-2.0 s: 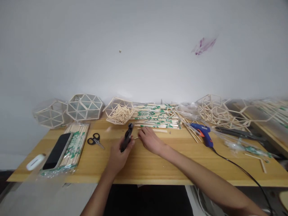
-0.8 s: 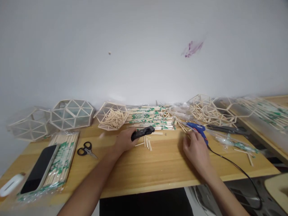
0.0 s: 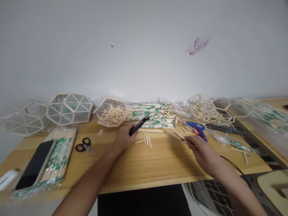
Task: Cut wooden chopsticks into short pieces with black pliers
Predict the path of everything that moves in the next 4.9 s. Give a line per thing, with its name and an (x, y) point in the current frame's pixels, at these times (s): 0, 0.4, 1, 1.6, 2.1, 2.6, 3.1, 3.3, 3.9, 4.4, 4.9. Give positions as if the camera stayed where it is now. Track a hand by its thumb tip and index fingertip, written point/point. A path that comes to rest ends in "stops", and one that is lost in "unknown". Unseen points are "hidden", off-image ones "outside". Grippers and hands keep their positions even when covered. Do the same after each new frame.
black pliers: (139, 126) (135, 124) (134, 122) (136, 122) (135, 122) (134, 122) (135, 123) (134, 123) (138, 126) (141, 126) (143, 128)
wooden chopstick: (176, 136) (161, 132) (164, 142) (150, 155) stops
wooden chopstick: (181, 136) (166, 131) (149, 118) (149, 122) (152, 122) (155, 125) (152, 127) (149, 123) (147, 127) (148, 123) (150, 125)
left hand: (138, 130)/(136, 131) (136, 127)/(134, 130) (136, 126)/(134, 129) (136, 126)/(135, 125) (135, 126)/(134, 124) (135, 126)/(133, 126) (139, 128)/(137, 132) (140, 129)/(138, 132) (139, 130)/(138, 131) (137, 131)/(139, 124) (138, 133)/(140, 127)
right hand: (188, 143)/(182, 140) (180, 143)/(166, 132) (151, 121)/(145, 112) (153, 124)/(147, 119) (154, 123)/(148, 120) (152, 121)/(150, 121) (152, 120)/(154, 122) (154, 118)/(156, 120) (148, 128)/(151, 132) (150, 127)/(146, 126) (151, 127)/(151, 132)

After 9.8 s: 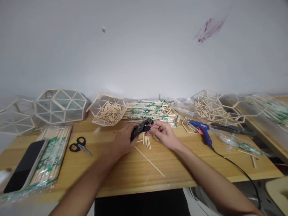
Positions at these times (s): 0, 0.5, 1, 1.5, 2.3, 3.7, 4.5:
black pliers: (141, 128) (141, 127) (141, 128) (142, 127) (133, 123) (109, 116) (80, 113)
wooden chopstick: hidden hidden hidden hidden (144, 133) (131, 130) (124, 123)
left hand: (137, 135)/(139, 127) (136, 134)/(139, 127) (135, 135)/(138, 132) (135, 134)/(136, 133) (136, 135)/(145, 132) (126, 121)/(125, 119) (101, 111)/(100, 117)
right hand: (149, 128)/(150, 131) (148, 128)/(149, 130) (148, 127)/(150, 132) (148, 127)/(149, 131) (158, 119)/(154, 116) (144, 133)/(145, 135) (147, 126)/(146, 128)

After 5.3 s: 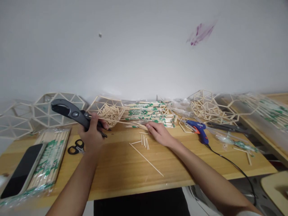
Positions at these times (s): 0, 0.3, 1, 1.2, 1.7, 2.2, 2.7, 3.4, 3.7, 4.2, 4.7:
black pliers: (77, 115) (98, 115) (125, 122) (132, 125) (138, 129) (139, 130) (139, 131) (130, 124) (134, 126) (138, 130) (136, 129)
wooden chopstick: (122, 122) (126, 125) (139, 112) (139, 112) (136, 121) (136, 120) (135, 121) (137, 121) (135, 117) (137, 116) (135, 117)
left hand: (98, 113)/(97, 117) (114, 117)/(113, 120) (129, 127)/(129, 124) (134, 130)/(133, 122) (137, 135)/(137, 126) (135, 137)/(136, 135) (133, 138)/(135, 135) (130, 127)/(129, 123) (135, 130)/(132, 130) (137, 132)/(131, 134) (135, 130)/(130, 134)
right hand: (147, 125)/(149, 133) (144, 129)/(149, 136) (153, 120)/(150, 130) (153, 121)/(152, 132) (149, 125)/(149, 134) (149, 125)/(148, 135) (149, 127)/(149, 137) (146, 126)/(149, 129) (150, 122)/(146, 124) (143, 129)/(142, 125) (140, 131)/(145, 131)

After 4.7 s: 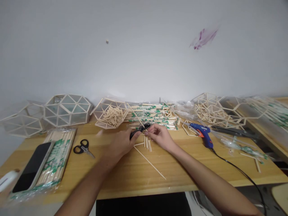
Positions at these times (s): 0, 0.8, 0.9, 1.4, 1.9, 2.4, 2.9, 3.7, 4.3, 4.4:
black pliers: (139, 130) (139, 130) (139, 130) (143, 138) (144, 138) (144, 138) (132, 126) (136, 127) (139, 128) (140, 128)
wooden chopstick: (138, 119) (139, 119) (139, 119) (147, 125) (147, 125) (147, 124) (144, 123) (144, 131) stops
left hand: (139, 132)/(133, 136) (138, 132)/(134, 135) (138, 132)/(134, 135) (144, 139)/(136, 143) (144, 139)/(136, 143) (144, 138)/(135, 141) (136, 129)/(133, 133) (133, 132)/(135, 129) (131, 135)/(135, 128) (130, 136)/(135, 128)
right hand: (143, 133)/(148, 133) (144, 133)/(150, 135) (145, 133)/(151, 135) (147, 130)/(146, 135) (146, 131)/(147, 135) (146, 129)/(147, 133) (146, 132)/(148, 137) (148, 135)/(148, 127) (148, 131)/(148, 130) (148, 131)/(147, 131)

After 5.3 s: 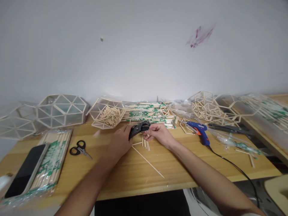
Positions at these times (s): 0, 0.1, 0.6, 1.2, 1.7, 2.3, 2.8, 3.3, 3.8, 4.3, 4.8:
black pliers: (139, 128) (139, 129) (139, 128) (132, 128) (132, 127) (129, 126) (125, 123) (136, 136) (135, 127) (139, 129) (139, 128)
wooden chopstick: (144, 132) (144, 132) (144, 133) (141, 133) (139, 134) (145, 124) (149, 136) (159, 133) (153, 138) (155, 142) (154, 142)
short chopstick piece: hidden hidden hidden hidden hidden hidden (157, 129) (156, 123) (159, 126) (157, 127) (156, 128)
left hand: (129, 136)/(134, 127) (129, 136)/(134, 127) (130, 136)/(133, 130) (129, 132)/(131, 125) (129, 132)/(132, 123) (127, 130)/(128, 120) (130, 127)/(130, 125) (141, 140)/(141, 142) (131, 133)/(133, 124) (131, 135)/(133, 130) (131, 135)/(132, 129)
right hand: (144, 132)/(145, 133) (145, 132)/(145, 133) (145, 131)/(146, 133) (140, 137)/(144, 138) (144, 132)/(143, 133) (148, 126)/(146, 122) (143, 141)/(141, 133) (151, 124)/(148, 124) (146, 128)/(148, 136) (145, 129)/(148, 137) (144, 129)/(147, 137)

